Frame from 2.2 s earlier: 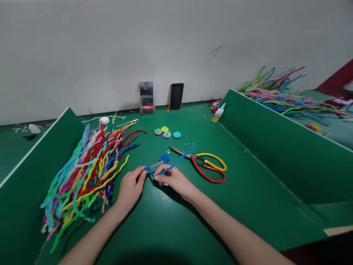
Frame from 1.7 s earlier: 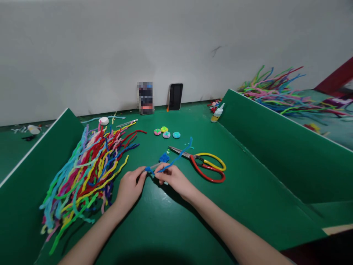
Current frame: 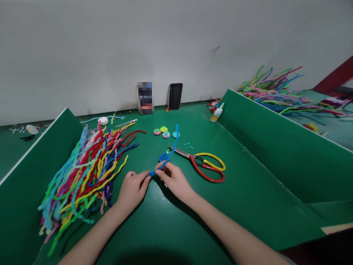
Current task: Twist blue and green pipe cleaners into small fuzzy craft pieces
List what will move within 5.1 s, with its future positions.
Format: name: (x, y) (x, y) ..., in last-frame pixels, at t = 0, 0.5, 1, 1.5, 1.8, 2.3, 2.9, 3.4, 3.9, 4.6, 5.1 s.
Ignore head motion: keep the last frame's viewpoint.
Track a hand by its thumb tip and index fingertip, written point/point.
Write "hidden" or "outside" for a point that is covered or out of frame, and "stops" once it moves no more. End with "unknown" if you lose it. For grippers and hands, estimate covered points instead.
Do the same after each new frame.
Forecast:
blue pipe cleaner: (164, 165) (164, 165) (164, 164) (164, 163) (164, 163) (164, 162) (165, 162) (163, 165) (163, 168) (166, 176) (164, 175)
left hand: (150, 176)/(153, 176) (151, 178)/(154, 178) (152, 178)/(154, 177) (153, 179)/(155, 176) (153, 179)/(156, 176) (154, 179)/(156, 176) (153, 179)/(156, 176) (149, 181)/(156, 177) (155, 185)/(156, 180) (160, 192)/(156, 191) (152, 186)/(150, 187)
right hand: (157, 170)/(156, 172) (158, 170)/(157, 171) (158, 169)/(157, 170) (158, 169)/(157, 170) (159, 169)/(157, 171) (158, 169)/(158, 170) (158, 170)/(159, 170) (158, 177)/(158, 174) (160, 177)/(159, 175) (162, 188)/(162, 184) (156, 182)/(158, 179)

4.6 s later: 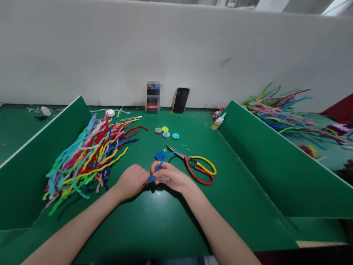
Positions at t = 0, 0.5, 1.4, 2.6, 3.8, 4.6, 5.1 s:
blue pipe cleaner: (158, 167) (156, 166) (156, 173) (159, 177) (161, 177) (162, 174) (163, 170)
thin gray stick: hidden hidden (150, 161) (151, 169) (152, 168) hidden hidden
left hand: (151, 179)/(148, 179) (145, 172)/(143, 175) (143, 167)/(145, 163) (148, 172)/(142, 176) (147, 168)/(143, 175) (149, 172)/(143, 177) (149, 173)/(144, 177)
right hand: (153, 175)/(154, 172) (149, 170)/(151, 168) (149, 170)/(145, 169) (157, 173)/(152, 172) (156, 169)/(151, 170) stops

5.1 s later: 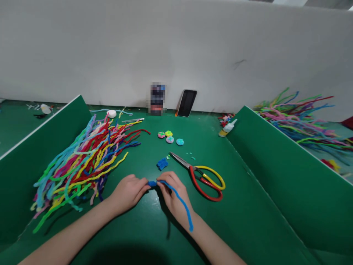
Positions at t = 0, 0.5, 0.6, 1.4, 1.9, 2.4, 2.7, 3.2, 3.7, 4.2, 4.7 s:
thin gray stick: hidden hidden hidden hidden hidden hidden hidden (163, 197) (165, 205) (165, 201) (166, 200)
left hand: (150, 186)/(144, 189) (151, 187)/(145, 189) (151, 187)/(145, 190) (152, 189)/(149, 189) (152, 189)/(150, 187) (151, 189)/(151, 187) (152, 192)/(153, 189) (153, 192)/(156, 184) (150, 193)/(152, 192) stops
right hand: (160, 181)/(156, 182) (161, 180)/(159, 183) (161, 180)/(160, 183) (161, 182)/(158, 184) (161, 182)/(159, 184) (160, 186)/(162, 184) (160, 189)/(160, 186) (160, 190)/(161, 187) (161, 198)/(162, 194) (160, 194)/(161, 190) (162, 186)/(163, 185)

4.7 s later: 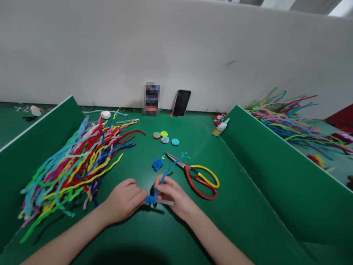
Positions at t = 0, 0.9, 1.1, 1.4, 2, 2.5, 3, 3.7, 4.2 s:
thin gray stick: (161, 202) (151, 182) (151, 179) (151, 176) (152, 176) (152, 177) (152, 177) (152, 179) (153, 181)
left hand: (145, 197)/(146, 195) (140, 184)/(143, 185) (140, 183)/(141, 184) (140, 182)/(140, 183) (141, 181)/(143, 179) (142, 182)/(143, 180) (143, 183)/(144, 181) (145, 186)/(144, 182) (145, 188)/(145, 186)
right hand: (156, 188)/(158, 187) (152, 188)/(155, 187) (152, 188)/(154, 185) (151, 187)/(154, 186) (152, 183)/(155, 185) (153, 183)/(154, 187) (155, 184)/(152, 185) stops

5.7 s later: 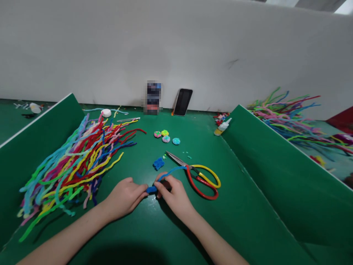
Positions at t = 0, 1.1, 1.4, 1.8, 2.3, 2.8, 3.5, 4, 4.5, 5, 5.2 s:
blue pipe cleaner: (158, 181) (159, 183) (156, 184) (157, 185) (155, 187) (154, 190) (154, 191) (153, 189) stops
thin gray stick: hidden hidden hidden hidden (158, 196) (158, 199) (156, 195) (154, 186) (152, 181) stops
left hand: (148, 192)/(147, 191) (145, 192)/(150, 189) (150, 197)/(151, 189) (149, 195)/(146, 193) (150, 198)/(146, 195) (149, 198)/(146, 197) (147, 199)/(147, 195) (145, 191)/(145, 190) (144, 185)/(148, 181) stops
right hand: (155, 182)/(156, 185) (154, 187)/(157, 188) (151, 190)/(153, 191) (152, 189)/(153, 190) (153, 186)/(156, 184) (152, 190)/(157, 188) (151, 191)/(155, 190) (150, 192)/(154, 190) (150, 189)/(153, 188) (153, 188)/(148, 189) (153, 189)/(148, 190)

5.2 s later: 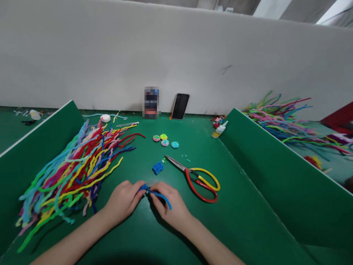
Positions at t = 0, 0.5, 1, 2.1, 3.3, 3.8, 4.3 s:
left hand: (144, 189)/(145, 185) (145, 190)/(143, 188) (145, 191)/(141, 193) (147, 193)/(142, 196) (150, 199)/(144, 201) stops

